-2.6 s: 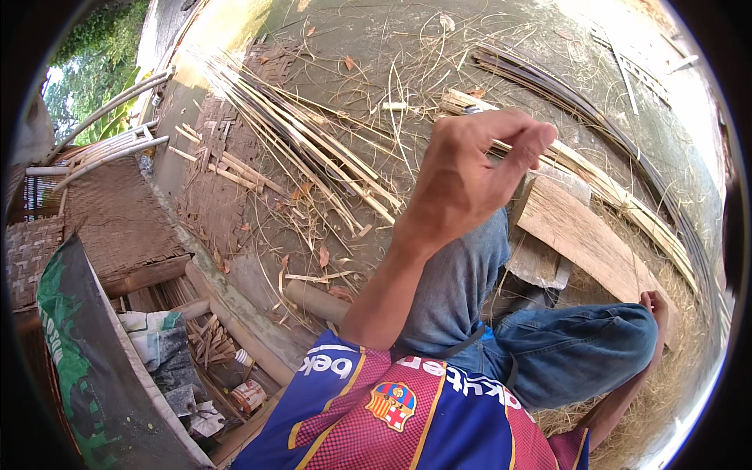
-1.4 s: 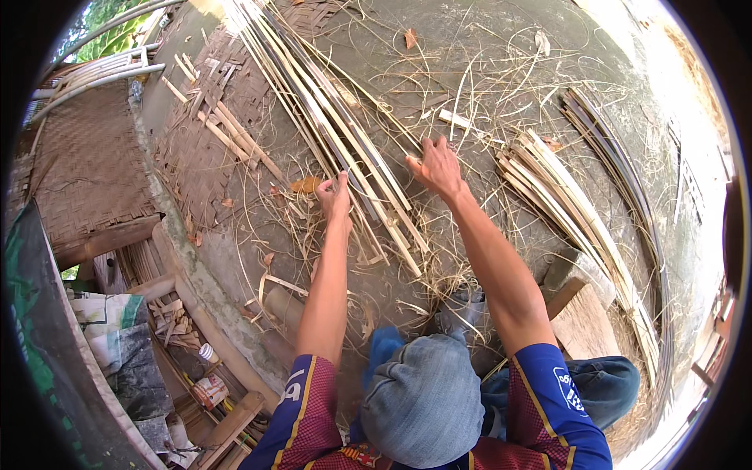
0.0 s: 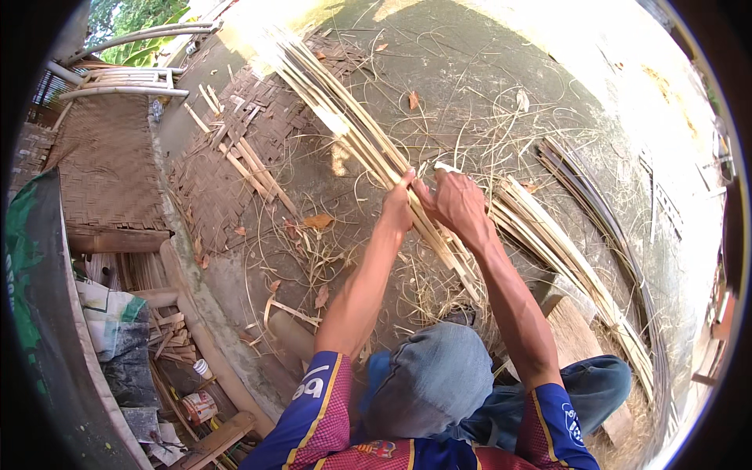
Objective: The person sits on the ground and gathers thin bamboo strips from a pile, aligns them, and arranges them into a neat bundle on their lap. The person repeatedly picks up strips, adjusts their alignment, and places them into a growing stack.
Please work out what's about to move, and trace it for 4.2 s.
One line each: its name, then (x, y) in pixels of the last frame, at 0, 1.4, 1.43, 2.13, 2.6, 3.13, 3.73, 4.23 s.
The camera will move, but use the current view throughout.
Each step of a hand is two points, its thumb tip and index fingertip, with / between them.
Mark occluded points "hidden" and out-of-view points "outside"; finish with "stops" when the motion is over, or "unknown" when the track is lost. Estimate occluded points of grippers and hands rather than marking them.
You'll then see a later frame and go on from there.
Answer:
bundle of loose bamboo strips: (370, 147) (577, 275) (579, 282) (673, 293) (608, 353) (561, 331) (567, 331) (558, 329)
left hand: (412, 173)/(418, 176) (404, 144)/(440, 158) (408, 140)/(445, 146) (535, 95)/(535, 96) (480, 202)/(488, 208) (475, 197)/(487, 202) (478, 200)/(485, 198) (470, 196)/(479, 197)
right hand: (413, 183)/(440, 195) (638, 408)/(660, 379) (634, 413)/(658, 383) (653, 369)/(677, 346) (630, 406)/(644, 388) unknown

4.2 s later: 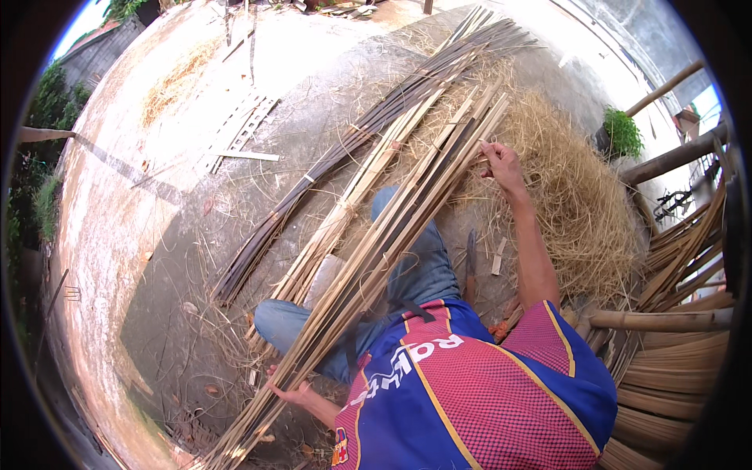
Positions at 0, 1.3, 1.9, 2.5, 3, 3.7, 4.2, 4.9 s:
bundle of loose bamboo strips: (358, 276) (364, 281) (355, 274) (342, 275) (306, 254) (300, 256) (266, 258) (313, 282)
left hand: (265, 383)/(266, 369) (270, 407)/(267, 379) (260, 414)/(251, 391) (242, 405)/(240, 393) (233, 370)/(232, 360) (230, 382)/(232, 349) (214, 377)/(216, 346) (249, 387)/(249, 365)
right hand: (485, 143)/(480, 155) (477, 126)/(483, 106) (487, 75)/(493, 79) (613, 92)/(610, 102) (471, 174)/(473, 169) (406, 203)/(404, 224) (492, 99)/(486, 111) (358, 243)/(340, 208)

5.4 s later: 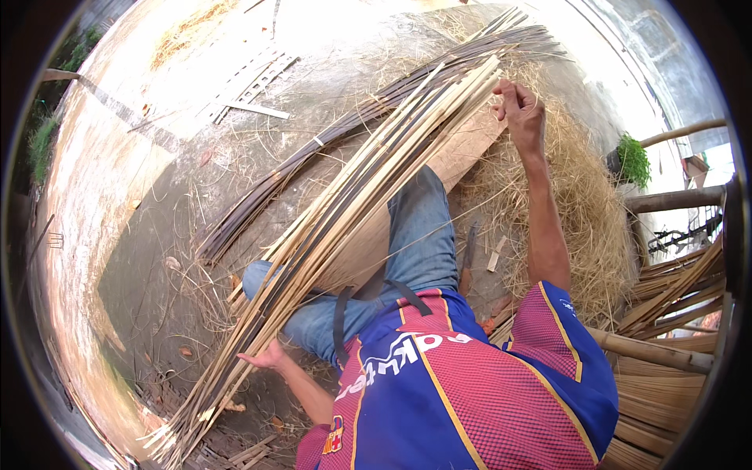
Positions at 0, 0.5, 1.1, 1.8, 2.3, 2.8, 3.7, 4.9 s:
bundle of loose bamboo strips: (329, 235) (327, 230) (328, 230) (328, 227) (320, 237) (321, 236) (299, 271) (279, 301)
left hand: (236, 353)/(237, 329) (236, 350)/(237, 330) (237, 349)/(239, 329) (238, 348)/(240, 329) (239, 350)/(239, 329) (239, 357)/(239, 336) (241, 351)/(241, 326) (284, 331)/(290, 328)
right hand: (497, 90)/(493, 100) (440, 150)/(446, 129) (443, 144)/(442, 132) (449, 139)/(445, 135) (649, 168)/(648, 167) (566, 254)/(570, 261) (344, 256)/(337, 249) (311, 249)/(301, 218)

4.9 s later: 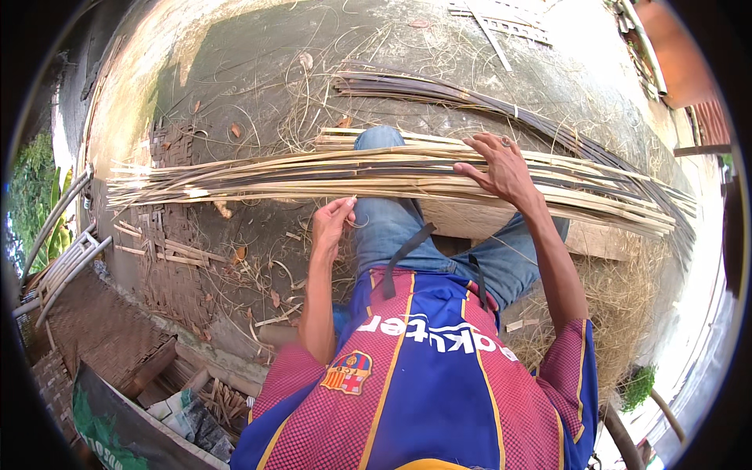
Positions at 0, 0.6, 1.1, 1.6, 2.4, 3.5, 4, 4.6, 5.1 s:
bundle of loose bamboo strips: (382, 176) (351, 178) (354, 180) (349, 187) (345, 179) (433, 213) (458, 215) stops
left hand: (352, 201)/(356, 204) (307, 252)/(315, 249) (285, 150)/(273, 145) (352, 84)/(351, 86) (256, 207)/(261, 214) (277, 205)/(286, 183) (275, 199)/(285, 181) stops
right hand: (457, 173)/(470, 144) (439, 164)/(474, 171) (438, 166)/(467, 174) (440, 167)/(467, 176) (439, 162)/(459, 170) (548, 199)/(550, 195) (589, 270)/(584, 262) (603, 260)/(595, 262) (615, 323)/(611, 317)

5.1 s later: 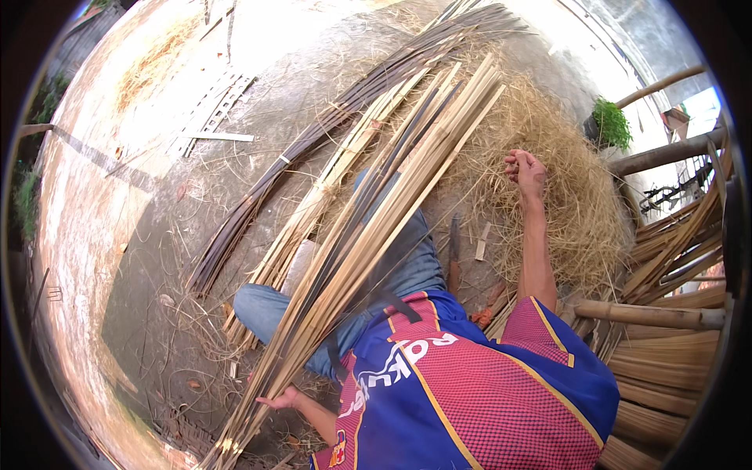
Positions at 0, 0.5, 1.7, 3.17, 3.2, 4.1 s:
bundle of loose bamboo strips: (347, 256) (346, 252) (321, 299) (285, 365) stops
left hand: (254, 399)/(247, 379) (254, 398)/(246, 379) (258, 406)/(246, 378) (269, 405)/(257, 377) stops
right hand: (522, 154)/(515, 155) (468, 127)/(473, 116) (419, 153)/(424, 142) (332, 278)/(324, 269) (333, 277)/(326, 268) (332, 280)/(330, 270)

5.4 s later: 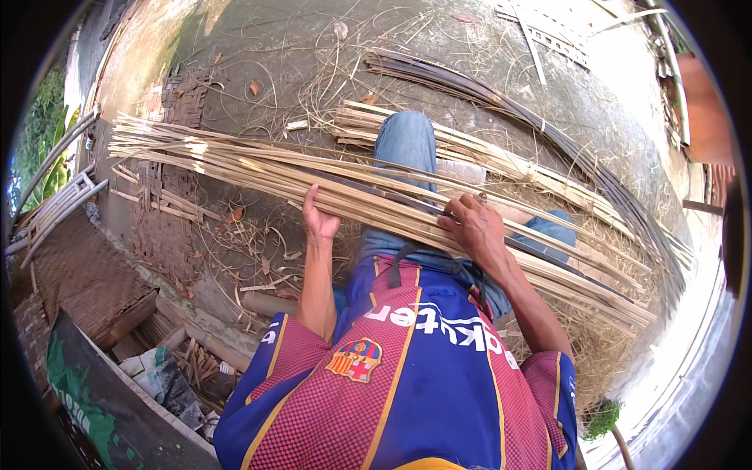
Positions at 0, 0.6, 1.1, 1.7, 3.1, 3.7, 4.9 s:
bundle of loose bamboo strips: (370, 197) (370, 193) (372, 194) (366, 192) (370, 193) (373, 196) (398, 182)
left hand: (313, 187)/(322, 179) (314, 183)/(328, 171) (306, 182)/(323, 164) (306, 182)/(324, 166) (306, 182)/(323, 166) (299, 177)/(323, 165) (371, 176)/(369, 168)
right hand: (442, 219)/(452, 213) (439, 213)/(450, 208) (445, 216)/(452, 220) (452, 210)/(452, 228) (455, 170)/(465, 160) (454, 212)/(454, 198) (450, 175)/(461, 180)

